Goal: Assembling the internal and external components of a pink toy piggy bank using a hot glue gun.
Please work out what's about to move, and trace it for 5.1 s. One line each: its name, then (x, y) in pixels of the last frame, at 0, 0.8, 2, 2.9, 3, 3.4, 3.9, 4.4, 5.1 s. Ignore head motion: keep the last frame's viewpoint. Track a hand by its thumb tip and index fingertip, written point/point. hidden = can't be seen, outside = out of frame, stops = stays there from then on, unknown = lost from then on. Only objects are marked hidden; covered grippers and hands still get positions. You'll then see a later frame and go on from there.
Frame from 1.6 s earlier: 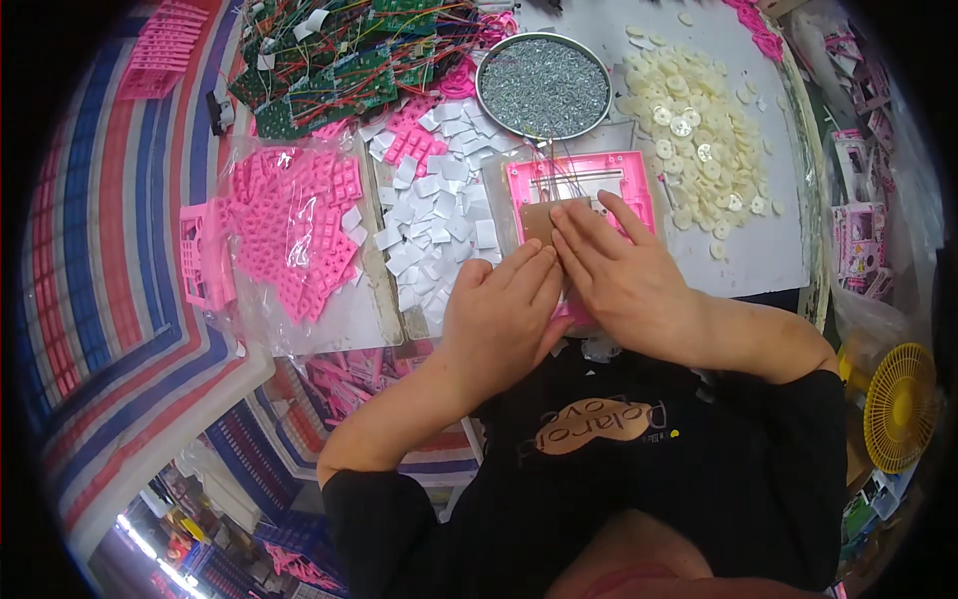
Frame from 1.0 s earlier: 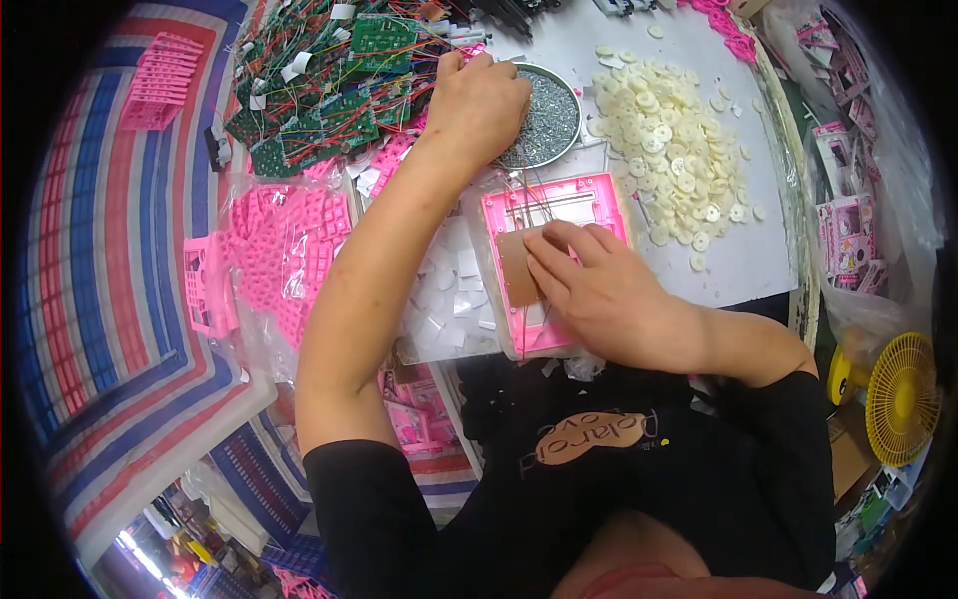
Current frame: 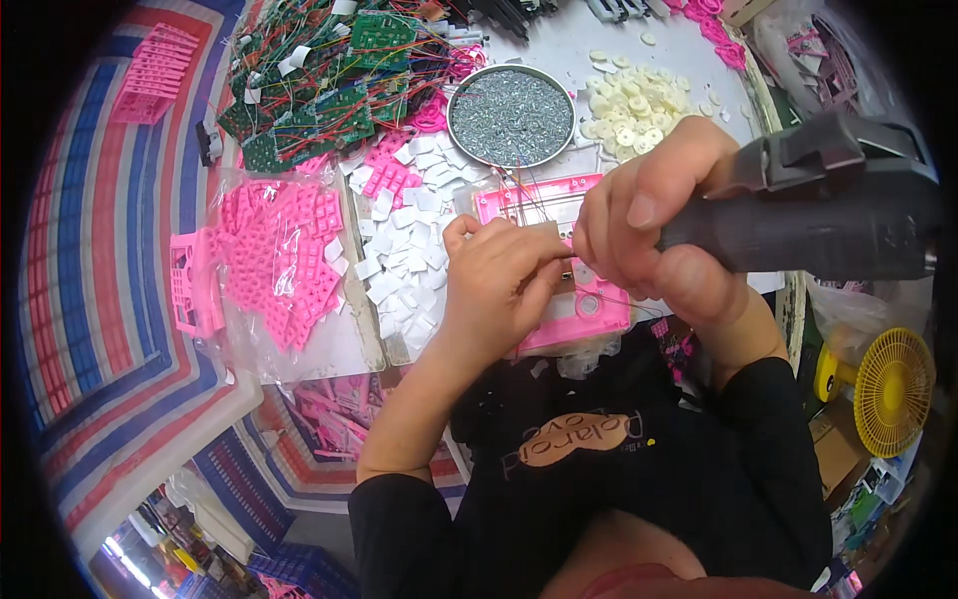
dark gray electric screwdriver: (801, 220) (810, 143) (654, 193) (691, 234) (678, 227) (591, 174) (629, 180) (665, 261) (717, 147)
left hand: (558, 269)/(558, 255) (535, 116)/(528, 106) (526, 269)/(525, 265) (544, 288)/(536, 282) (536, 287)/(527, 282) (496, 303)/(488, 303) (505, 287)/(501, 272) (507, 294)/(501, 293) (504, 124)/(499, 118)
right hand: (670, 277)/(649, 182) (708, 156)/(693, 99) (526, 246)/(548, 217) (561, 293)/(568, 232) (546, 286)/(554, 228) (476, 236)/(492, 198) (497, 265)/(504, 210) (545, 310)/(555, 262) (583, 216)/(561, 154)

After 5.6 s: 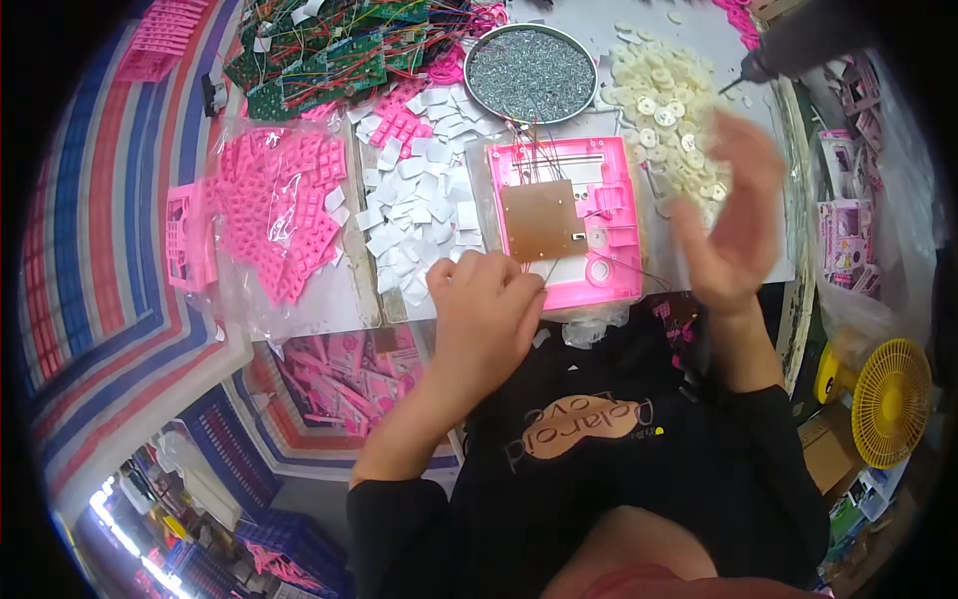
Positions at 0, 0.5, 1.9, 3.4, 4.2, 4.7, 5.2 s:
small brown circuit board: hidden hidden (536, 250) (550, 262) (542, 274) stops
left hand: (538, 294)/(538, 285) (543, 287)/(547, 279) (520, 264)/(515, 253) (543, 265)/(538, 253) (533, 267)/(532, 246) (537, 286)/(549, 272) (422, 192)/(398, 181)
right hand: (676, 190)/(719, 125) (552, 265)/(502, 246) (559, 251)/(555, 238) (564, 263)/(560, 250) (564, 287)/(561, 269) (573, 306)/(562, 286) (572, 310)/(554, 283)

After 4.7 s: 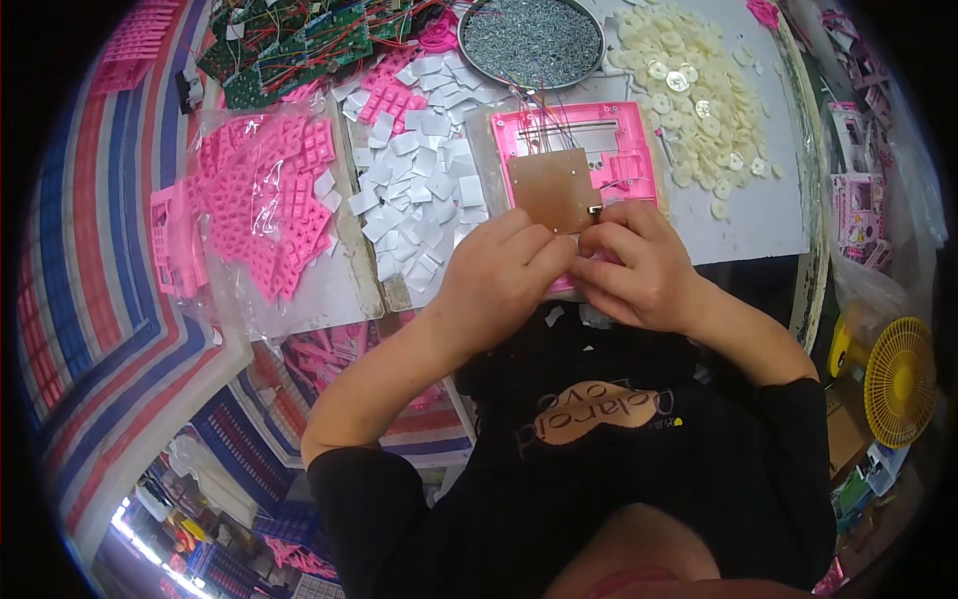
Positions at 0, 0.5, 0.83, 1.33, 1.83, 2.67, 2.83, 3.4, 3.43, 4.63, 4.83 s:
left hand: (551, 264)/(564, 249) (419, 170)/(393, 159) (510, 316)/(507, 315) (443, 221)/(458, 208) (435, 199)/(431, 180) (571, 255)/(568, 239) (581, 261)/(586, 242) (592, 280)/(596, 272) (592, 280)/(596, 272) (590, 300)/(626, 275) (576, 240)/(585, 203)
right hand: (590, 284)/(578, 264) (588, 289)/(569, 261) (575, 285)/(560, 249) (557, 286)/(553, 264) (626, 335)/(631, 330) (612, 269)/(609, 242) (638, 247)/(638, 233) (644, 276)/(646, 260) (646, 276)/(646, 260) (635, 210)/(631, 186) (567, 129)/(583, 117)

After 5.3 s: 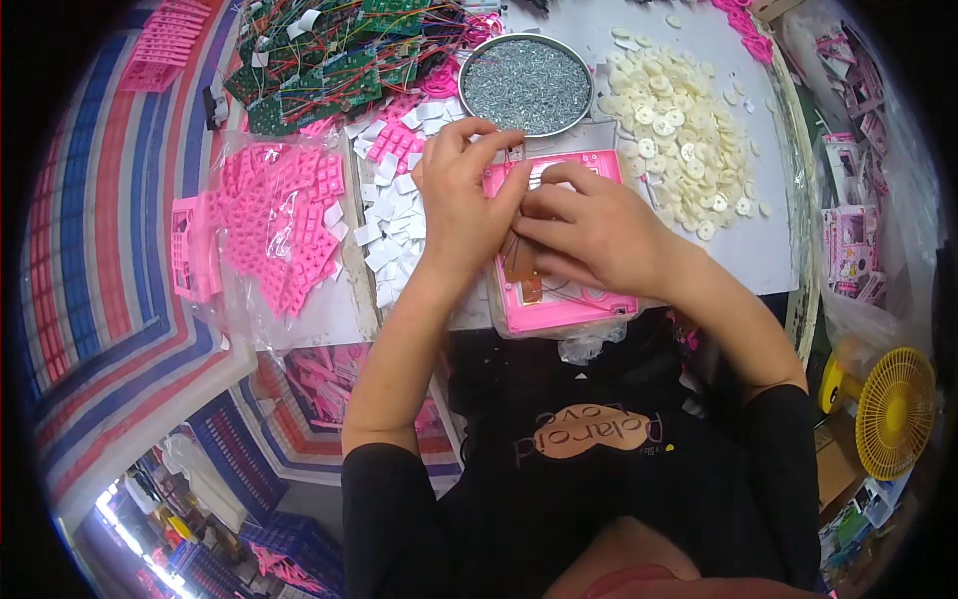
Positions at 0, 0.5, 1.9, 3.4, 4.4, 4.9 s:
thin colored wires with small switch: (513, 154) (530, 144) hidden hidden hidden hidden
left hand: (528, 173)/(506, 134) (523, 168)/(524, 146) (558, 204)/(554, 195) (572, 226)/(566, 213) (558, 195)/(553, 189) (560, 162)/(553, 151)
right hand: (554, 257)/(531, 232) (563, 153)/(537, 134) (594, 260)/(599, 246) (594, 248)/(595, 235) (599, 240)/(591, 222) (586, 233)/(579, 214)

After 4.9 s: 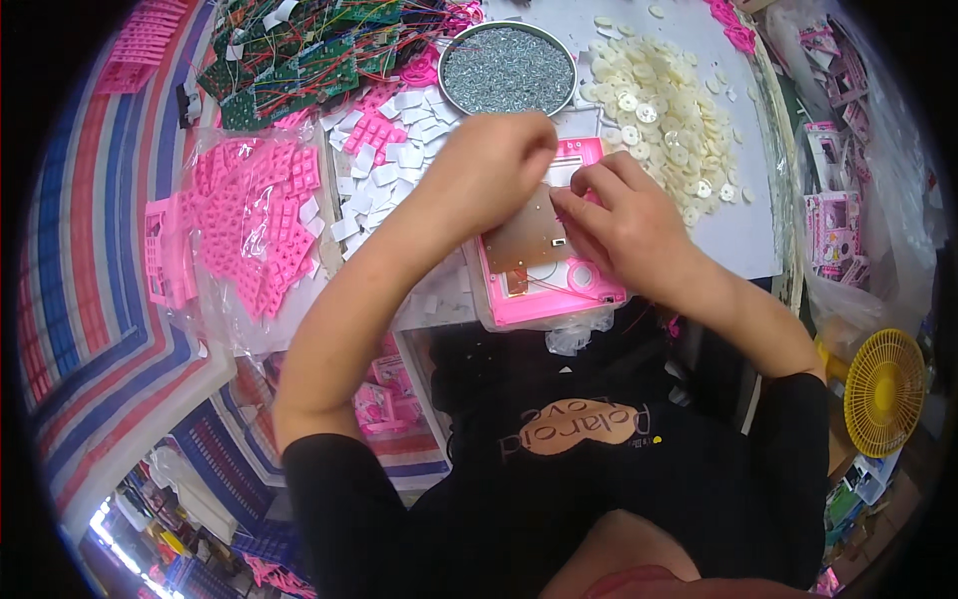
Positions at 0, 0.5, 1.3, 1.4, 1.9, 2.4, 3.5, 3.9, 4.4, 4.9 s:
thin colored wires with small switch: hidden (526, 159) (511, 182) (492, 186) (503, 211) (504, 209) (503, 185) (511, 188) (521, 200) (517, 198)
left hand: (543, 150)/(535, 139) (518, 163)/(510, 151) (501, 193)/(501, 187) (494, 194)/(492, 186) (508, 217)/(506, 208) (508, 212)/(507, 206) (493, 195)/(491, 189) (503, 200)/(502, 194) (502, 212)/(505, 201) (504, 234)/(515, 218)
right hand: (570, 221)/(563, 202) (578, 163)/(574, 154) (577, 233)/(556, 208) (616, 223)/(602, 206) outside outside (542, 221)/(534, 183) (532, 234)/(514, 165) (572, 243)/(544, 189) (571, 254)/(542, 214)

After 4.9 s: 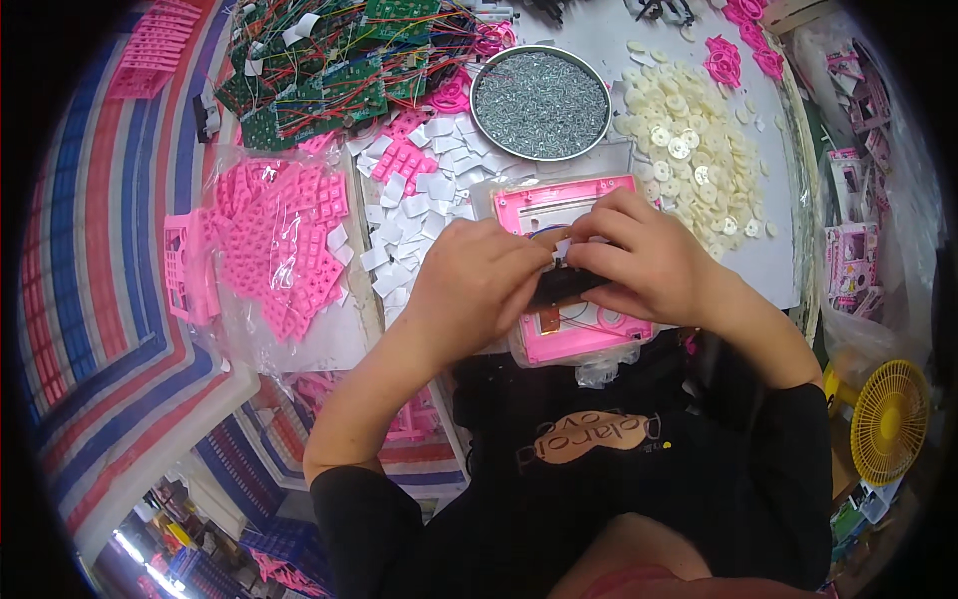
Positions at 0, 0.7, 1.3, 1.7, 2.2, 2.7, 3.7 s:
dark gray electric screwdriver: outside outside outside outside (684, 9) (679, 33) hidden
black and white plastic roller mechanism: (563, 282) (558, 282) (552, 287) (554, 284) (580, 267) (580, 267) (573, 262)
thin colored wires with small switch: (548, 235) hidden hidden hidden (517, 242) stops
left hand: (534, 272)/(547, 257) (558, 253)/(549, 248) (555, 258)/(547, 260) (559, 254)/(546, 254) (524, 109)/(508, 102) (544, 101)/(516, 111) (540, 253)/(541, 243)
right hand: (599, 292)/(573, 256) (608, 289)/(592, 262) (604, 290)/(586, 263) (604, 287)/(581, 256) (802, 56)/(822, 17) outside (595, 291)/(583, 236)

